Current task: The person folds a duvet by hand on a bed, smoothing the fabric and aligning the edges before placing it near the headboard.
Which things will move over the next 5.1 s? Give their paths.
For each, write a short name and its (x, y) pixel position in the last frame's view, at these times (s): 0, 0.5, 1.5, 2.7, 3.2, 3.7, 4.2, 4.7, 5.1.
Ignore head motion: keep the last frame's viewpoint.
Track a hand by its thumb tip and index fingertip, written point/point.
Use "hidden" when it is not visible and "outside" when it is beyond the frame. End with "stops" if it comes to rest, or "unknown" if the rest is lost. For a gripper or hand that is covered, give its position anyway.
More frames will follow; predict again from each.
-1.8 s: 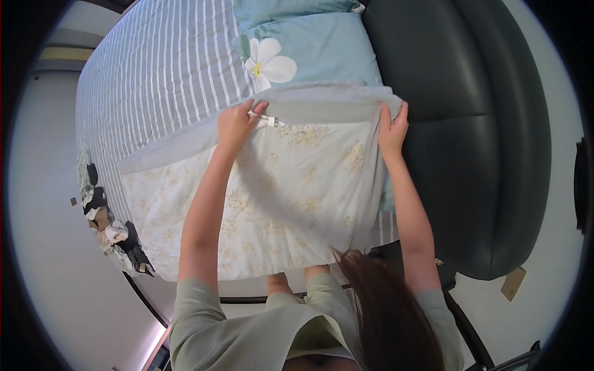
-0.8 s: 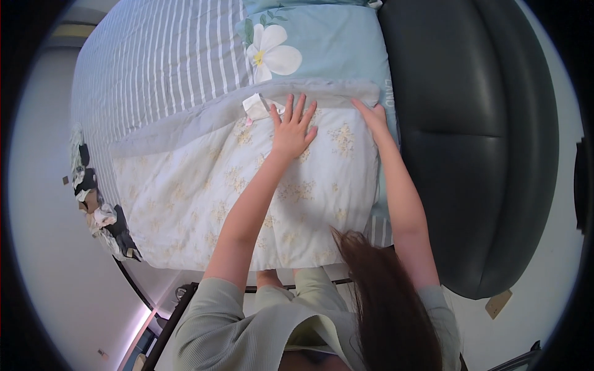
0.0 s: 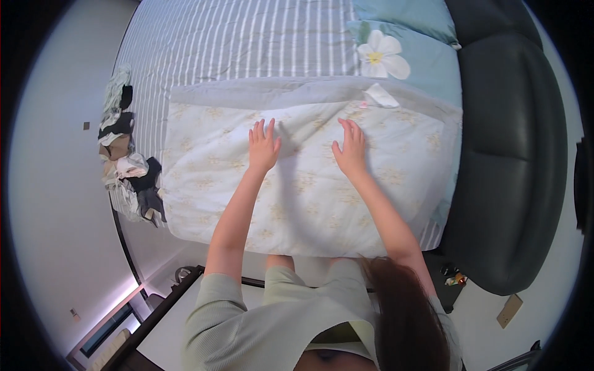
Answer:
white floral duvet with gray border: (302, 172) (297, 174) (288, 169) (301, 169) (301, 169) (306, 154) (290, 153) (278, 164) (277, 158)
left hand: (278, 138)/(273, 120) (219, 118)/(218, 101) (168, 101)/(171, 95) (250, 129)/(253, 110) (382, 177)/(397, 171) (424, 197)/(441, 198) (411, 185)/(416, 188) (311, 158)/(313, 159) (246, 176)/(244, 170)
right hand: (337, 142)/(343, 120) (247, 115)/(247, 100) (180, 98)/(180, 91) (264, 147)/(277, 130) (385, 193)/(403, 182) (402, 226)/(424, 222) (381, 254)/(386, 247) (284, 262)/(295, 239) (263, 221)/(259, 214)

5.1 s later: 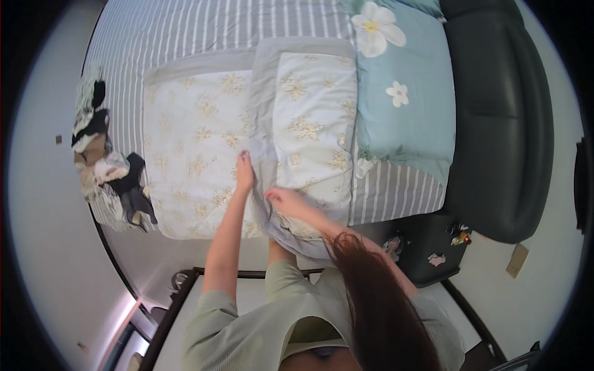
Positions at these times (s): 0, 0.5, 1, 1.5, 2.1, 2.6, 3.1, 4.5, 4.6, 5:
white floral duvet with gray border: (265, 139) (265, 140) (272, 146) (280, 148) (272, 147) (275, 139) (278, 142) (283, 134) (278, 132) (269, 138)
left hand: (246, 154)/(243, 149) (289, 212)/(274, 201) (300, 238)/(289, 227) (269, 248)/(268, 240) (218, 267)/(213, 259) (226, 264)/(220, 254) (228, 265)/(225, 256) (191, 248)/(188, 242) (190, 253)/(188, 247) (182, 243)/(170, 238)
right hand: (273, 200)/(267, 193) (269, 129)/(258, 126) (284, 115)/(280, 114) (271, 113)/(262, 111) (216, 110)/(209, 108) (203, 128)/(198, 128) (202, 106)/(197, 104) (165, 108)/(163, 111) (162, 103)/(161, 105) (159, 122)/(143, 116)

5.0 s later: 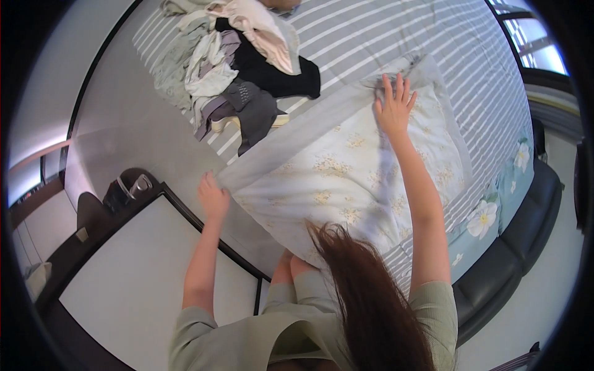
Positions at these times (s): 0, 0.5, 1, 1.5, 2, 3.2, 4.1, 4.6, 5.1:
white floral duvet with gray border: (353, 167) (378, 162) (390, 152) (395, 160) (391, 164) (463, 172) (388, 166) (384, 168) (374, 169)
left hand: (225, 192)/(215, 173) (350, 143)/(363, 127) (338, 141)/(347, 120) (394, 96)/(387, 66) (398, 81)/(391, 72) (467, 43)/(464, 16) (312, 149)/(316, 128) (278, 166)/(283, 164) (271, 122)/(275, 130)
right hand: (382, 99)/(387, 76) (382, 106)/(387, 84) (405, 76)/(414, 61) (437, 170)/(455, 175) (443, 182)/(441, 184) (516, 219)/(517, 216) (376, 226)/(392, 218) (354, 252)/(357, 246) (375, 266)/(370, 256)

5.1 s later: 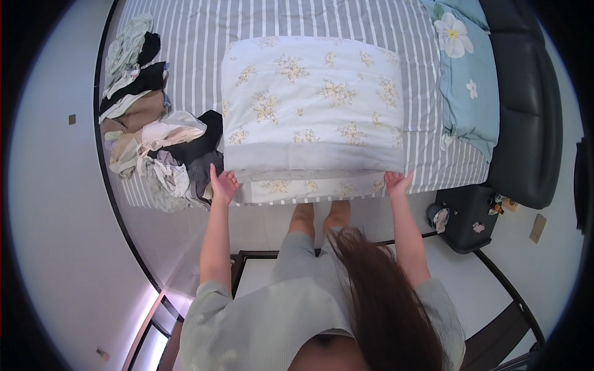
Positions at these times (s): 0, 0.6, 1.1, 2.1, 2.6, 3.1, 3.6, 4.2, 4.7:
white floral duvet with gray border: (313, 111) (319, 122) (312, 124) (319, 124) (332, 113) (344, 101) (325, 109) (314, 113) (310, 120)
left hand: (225, 165)/(236, 164) (213, 167)/(215, 155) (271, 151)/(260, 128) (331, 69)/(333, 59) (392, 91)/(382, 98) (390, 60)/(377, 68) (359, 92)/(369, 76) (262, 90)/(257, 70) (242, 126)/(225, 122)
right hand: (405, 167)/(396, 162) (423, 169)/(418, 164) (351, 159)/(365, 138) (384, 76)/(387, 80) (380, 91)/(385, 98) (398, 96)/(394, 99) (384, 76)/(399, 70) (346, 89)/(345, 69) (381, 134)/(391, 125)

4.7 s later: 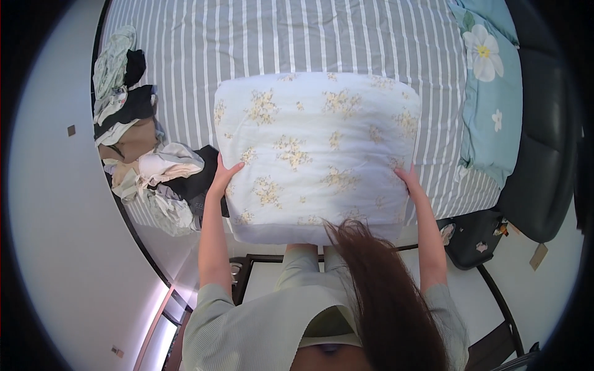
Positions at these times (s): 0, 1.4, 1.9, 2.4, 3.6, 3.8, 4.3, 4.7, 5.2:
white floral duvet with gray border: (316, 156) (400, 214) (476, 182) (513, 117) (497, 111) stops
gray and white striped bed sheet: (297, 42) (297, 42) (297, 42) (297, 42) (297, 42) (297, 42) (311, 75) (318, 76) (325, 77)
left hand: (241, 162)/(223, 151) (305, 197)/(304, 167) (455, 139)/(446, 112) unknown
right hand: (393, 170)/(405, 154) (436, 256)/(431, 239) (471, 237)/(463, 223) (502, 181)/(497, 170) (459, 176)/(449, 171) (420, 194)/(425, 187) (392, 211)/(395, 199) (392, 200)/(393, 200) (385, 214)/(386, 209)

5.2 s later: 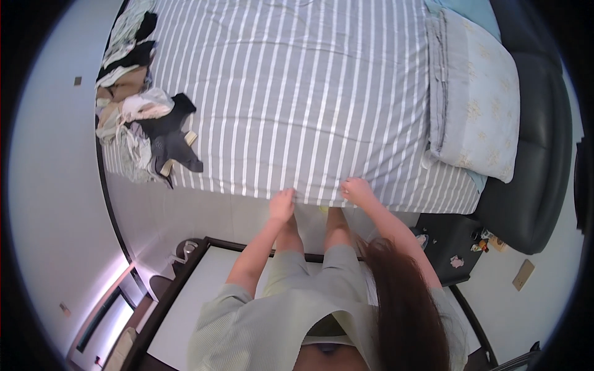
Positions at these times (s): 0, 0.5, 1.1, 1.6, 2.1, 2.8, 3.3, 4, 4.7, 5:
gray and white striped bed sheet: (311, 65) (311, 69) (312, 65) (306, 59) (341, 41) (355, 76) (360, 79) (365, 68) (316, 47) (308, 51)
left hand: (292, 204)/(296, 197) (267, 194)/(268, 192) (277, 199)/(277, 198) (322, 213)/(328, 209) (383, 213)/(390, 207) (421, 207)/(426, 201) (438, 210)/(442, 202) (434, 213)/(449, 208) (393, 182)/(407, 163) (348, 184)/(358, 167)
right hand: (345, 195)/(346, 189) (307, 199)/(307, 195) (308, 204)/(310, 202) (342, 215)/(345, 215) (400, 212)/(399, 211) (464, 207)/(472, 207) (460, 203)/(457, 206) (460, 213)/(467, 213) (410, 199)/(426, 190) (362, 184)/(369, 166)

